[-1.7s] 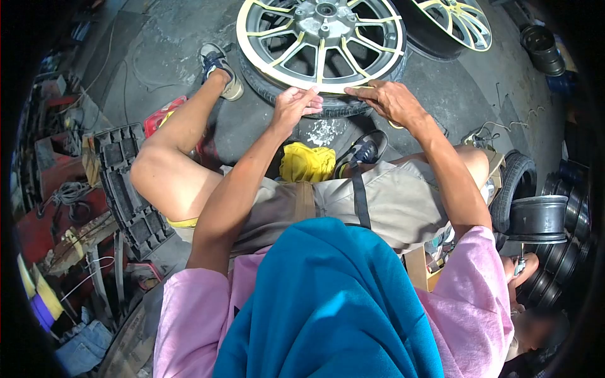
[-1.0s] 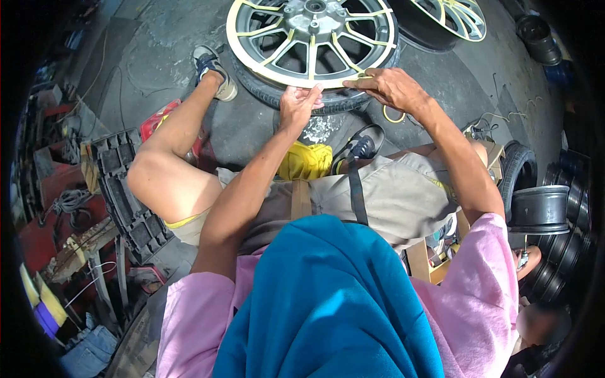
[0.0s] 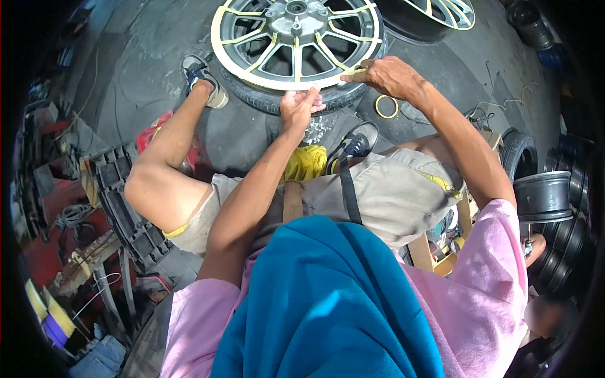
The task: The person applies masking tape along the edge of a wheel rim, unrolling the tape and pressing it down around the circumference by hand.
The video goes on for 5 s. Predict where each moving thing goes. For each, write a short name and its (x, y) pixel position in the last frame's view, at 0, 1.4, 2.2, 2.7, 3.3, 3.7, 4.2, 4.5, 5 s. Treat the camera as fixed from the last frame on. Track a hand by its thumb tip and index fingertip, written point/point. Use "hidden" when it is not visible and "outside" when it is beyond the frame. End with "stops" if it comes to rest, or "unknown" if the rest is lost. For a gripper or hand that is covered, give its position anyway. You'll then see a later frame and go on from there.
wide masking tape roll with red core: (359, 72) (366, 53) stops
thin yellow masking tape roll: (387, 106) (387, 106) (387, 106) (387, 106) (383, 104) (319, 128) (291, 137) hidden hidden
left hand: (317, 85)/(316, 86) (287, 82)/(293, 88) (254, 77)/(258, 83) (256, 85)/(259, 84) (255, 79)/(260, 85) (270, 94)/(280, 104) (267, 103)/(269, 102) (220, 70)/(221, 69) (229, 64)/(230, 65)
right hand: (371, 77)/(343, 72) (358, 53)/(359, 30) (367, 37)/(366, 28) (412, 42)/(418, 48) (373, 103)/(381, 98) (331, 151)/(337, 143) (303, 152)/(306, 143) (255, 111)/(266, 120) (259, 102)/(276, 113)

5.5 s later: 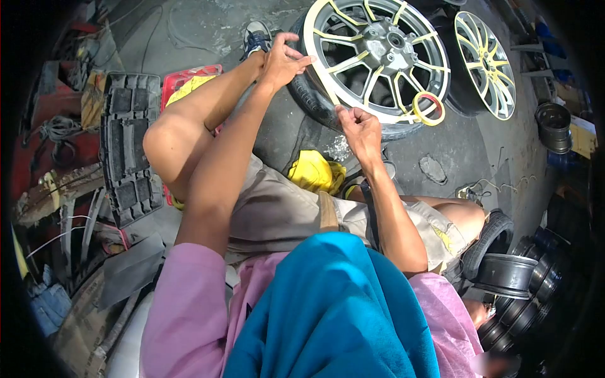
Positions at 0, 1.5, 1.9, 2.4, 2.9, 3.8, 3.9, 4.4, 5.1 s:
left hand: (310, 52)/(304, 49) (326, 79)/(327, 83) (308, 55)/(307, 56) (314, 54)/(310, 53) (311, 50)/(309, 57) (320, 51)/(321, 67) (319, 54)/(322, 69) (326, 76)/(327, 82) (339, 91)/(341, 97)
right hand: (339, 106)/(345, 124) (376, 132)/(386, 143) (369, 135)/(377, 146) (367, 137)/(374, 145) (365, 136)/(375, 148) (367, 138)/(377, 152) (367, 137)/(378, 151) (383, 136)/(392, 148) (401, 136)/(407, 142)

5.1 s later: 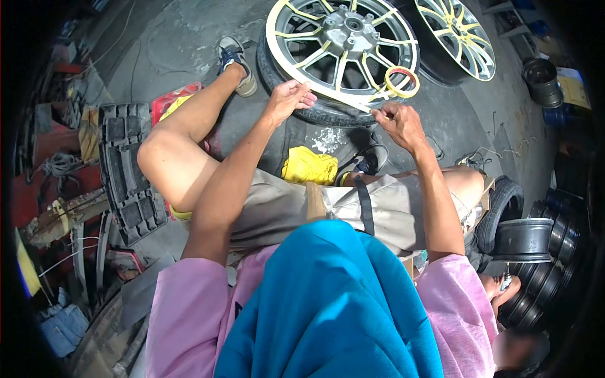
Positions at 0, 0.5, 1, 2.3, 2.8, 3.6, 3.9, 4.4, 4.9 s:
left hand: (308, 83)/(312, 88) (325, 90)/(326, 96) (337, 94)/(336, 100) (354, 100)/(353, 103) (328, 113)/(329, 92) (266, 80)/(273, 50) (269, 68)/(270, 45) (272, 26)/(269, 33) (279, 7)/(274, 12)
right hand: (375, 111)/(383, 116) (387, 108)/(398, 112) (397, 100)/(407, 106) (462, 54)/(465, 57) (411, 113)/(420, 115) (349, 129)/(347, 124) (373, 121)/(375, 120) (406, 23)/(411, 27) (415, 47)/(419, 56)

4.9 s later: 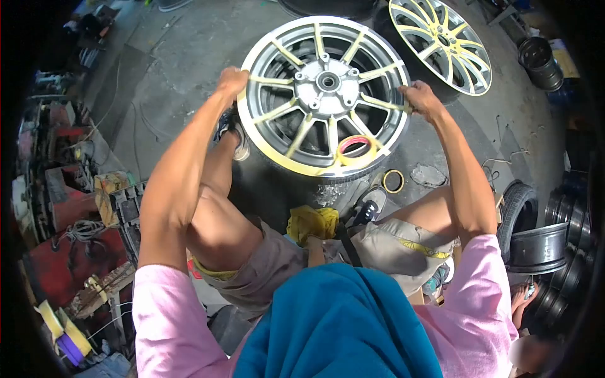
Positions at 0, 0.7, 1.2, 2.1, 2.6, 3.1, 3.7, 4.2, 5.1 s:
wide masking tape roll with red core: (356, 150) (356, 150) (314, 176) (310, 201) (320, 189) (329, 188) (351, 184) (362, 179) (397, 167)
left hand: (245, 70)/(244, 74) (252, 49)/(233, 38) (302, 180)/(302, 188) (298, 190)/(307, 186) (270, 153)/(275, 166) (282, 158)/(284, 170) (294, 166)/(297, 178) (311, 171)/(314, 183) (320, 172)/(323, 185)
right hand: (396, 84)/(403, 92) (383, 110)/(398, 91) (317, 187)/(318, 176) (303, 192)/(307, 174) (317, 192)/(309, 178) (329, 193)/(314, 177) (353, 187)/(335, 174) (365, 185)/(346, 173) (389, 165)/(398, 158)

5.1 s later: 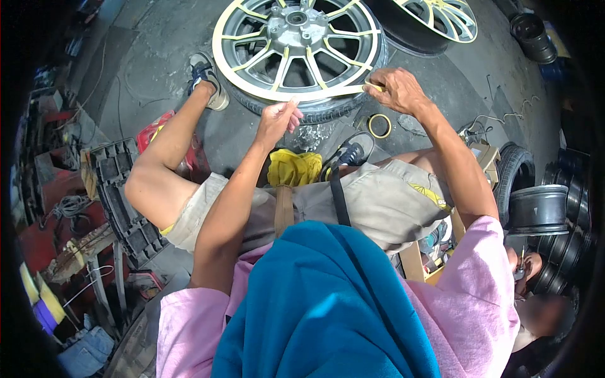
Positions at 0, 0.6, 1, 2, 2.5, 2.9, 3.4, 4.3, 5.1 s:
wide masking tape roll with red core: (377, 88) (385, 80) (393, 78) (367, 54) stops
left hand: (295, 99)/(300, 114) (312, 98)/(317, 113) (324, 96)/(328, 111) (289, 122)/(274, 90) (252, 103)/(237, 73) (321, 134)/(308, 100) (262, 124)/(257, 91) (220, 46)/(217, 56) outside/(226, 2)
right hand: (367, 85)/(378, 82) (377, 78)/(387, 74) (385, 77)/(395, 71) (363, 61)/(369, 51) (363, 63)/(363, 44) (353, 74)/(351, 61) (323, 114)/(319, 91) (378, 9)/(380, 10) (379, 29)/(376, 47)

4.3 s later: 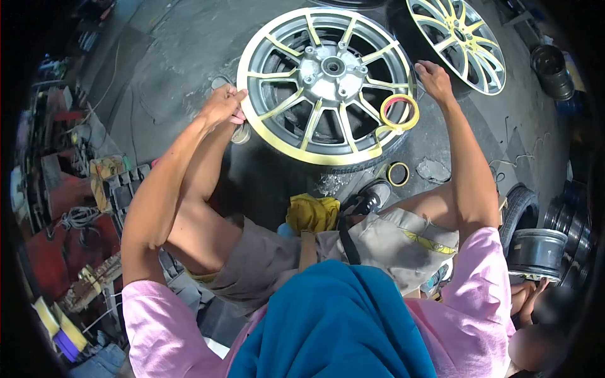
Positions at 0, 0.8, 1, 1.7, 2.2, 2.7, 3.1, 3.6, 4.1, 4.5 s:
wide masking tape roll with red core: (400, 112) (400, 112) (400, 112) (352, 147) (351, 197) (364, 191) (362, 199) (379, 192) (391, 173) (401, 161)
left hand: (247, 87)/(244, 97) (258, 16)/(253, 28) (263, 17)/(257, 24) (255, 105)/(237, 80) (284, 137)/(292, 149) (272, 130)/(280, 139) (273, 131)/(281, 140) (283, 139)/(292, 148) (298, 148)/(306, 157) (315, 154)/(322, 163)
right hand: (418, 61)/(418, 59) (419, 89)/(410, 103) (414, 93)/(404, 108) (348, 166)/(350, 147) (339, 208)/(356, 202) (350, 192)/(365, 205) (350, 207)/(369, 209) (367, 189)/(385, 191) (377, 176)/(395, 177) (392, 164)/(409, 164)

